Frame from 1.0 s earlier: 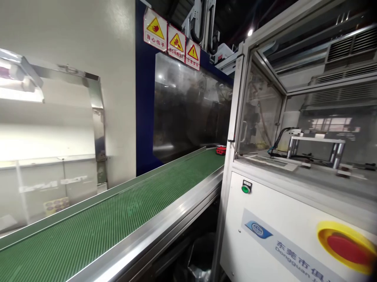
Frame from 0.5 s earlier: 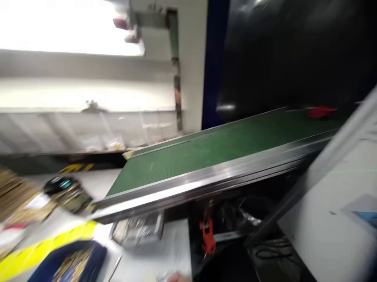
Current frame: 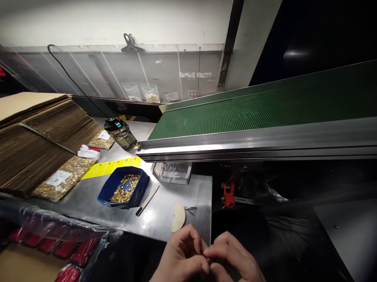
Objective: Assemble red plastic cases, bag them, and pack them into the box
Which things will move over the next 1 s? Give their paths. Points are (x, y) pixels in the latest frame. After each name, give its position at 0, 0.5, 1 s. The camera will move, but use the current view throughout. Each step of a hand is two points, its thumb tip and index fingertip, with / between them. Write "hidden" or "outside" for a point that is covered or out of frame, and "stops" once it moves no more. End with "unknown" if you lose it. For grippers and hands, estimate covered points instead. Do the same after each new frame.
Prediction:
left hand: (214, 274)/(194, 256) (196, 232)/(203, 253) (206, 236)/(212, 239)
right hand: (210, 268)/(203, 260) (222, 240)/(220, 259) (217, 239)/(212, 246)

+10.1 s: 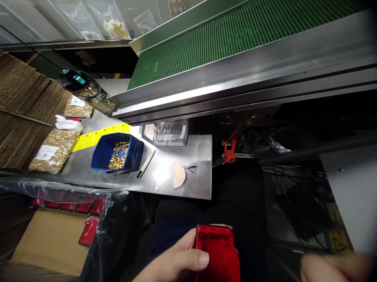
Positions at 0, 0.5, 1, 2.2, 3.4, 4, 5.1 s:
red plastic case with black trim: (217, 254) (216, 248) (217, 254) (212, 254) (208, 256) (201, 266) (205, 260)
small metal nail clippers: (190, 168) (190, 168) (190, 168) (190, 168) (190, 168) (196, 169) (199, 234)
left hand: (206, 264)/(225, 230) (204, 262)/(224, 230) (207, 280)/(229, 234) (196, 281)/(228, 239) (189, 277)/(223, 238) (181, 279)/(218, 239) (204, 259)/(220, 245)

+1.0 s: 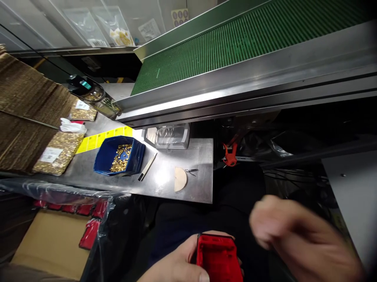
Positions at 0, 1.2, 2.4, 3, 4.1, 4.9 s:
red plastic case with black trim: (219, 259) (214, 259) (210, 261) (203, 271) (207, 266) (204, 256)
small metal nail clippers: (192, 172) (192, 172) (192, 172) (198, 172) (201, 239) (201, 245)
left hand: outside/(231, 239) outside/(230, 245) outside/(225, 244) outside/(220, 244) (206, 265)/(222, 251) (199, 273)/(213, 225)
right hand: (260, 230)/(250, 230) (221, 211)/(213, 230) (231, 194)/(229, 213) (202, 174)/(201, 172) (210, 249)/(204, 235) (211, 257)/(206, 252)

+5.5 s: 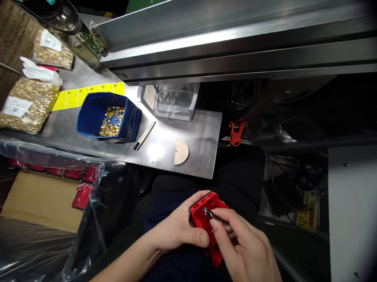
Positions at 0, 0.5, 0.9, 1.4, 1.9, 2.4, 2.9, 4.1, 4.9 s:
red plastic case with black trim: (210, 227) (212, 232) (213, 235) (217, 237) (196, 216) (185, 196) (194, 216) (165, 220) (184, 227)
small metal nail clippers: (210, 214) (204, 213) (204, 214) (229, 197) (209, 156) (199, 148) stops
beige half-round pad: (181, 151) (181, 151) (181, 151) (181, 151) (181, 151) (181, 151) (181, 151) (182, 164) (192, 236)
left hand: (208, 245)/(216, 197) (208, 239)/(218, 199) (211, 239)/(222, 203) (206, 235)/(226, 206) (172, 194)/(205, 193) (173, 176)/(193, 184) (164, 204)/(190, 180) (153, 194)/(175, 190) (179, 189)/(196, 198)
right hand: (217, 223)/(210, 219) (216, 221)/(204, 209) (218, 224)/(206, 213) (236, 207)/(229, 196) (208, 158)/(209, 154) (193, 215)/(191, 181) (193, 228)/(193, 206) (180, 161)/(182, 164) (198, 233)/(202, 237)

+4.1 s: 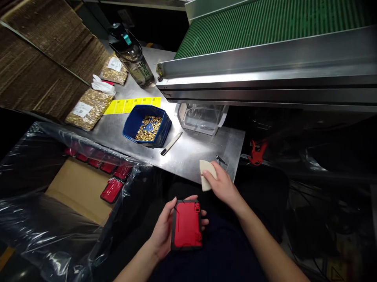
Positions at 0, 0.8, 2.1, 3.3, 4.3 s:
red plastic case with black trim: (187, 225) (206, 236) (203, 236) (200, 231) (201, 228)
beige half-round pad: (207, 174) (215, 247) (208, 239) (213, 236) (207, 230)
left hand: (178, 197)/(197, 197) (203, 197)/(217, 210) (201, 198)/(213, 220) (201, 197)/(211, 218) (200, 196)/(212, 210)
right hand: (205, 170)/(206, 173) (221, 246)/(224, 251) (217, 241)/(221, 246) (215, 235)/(220, 239) (213, 238)/(220, 241)

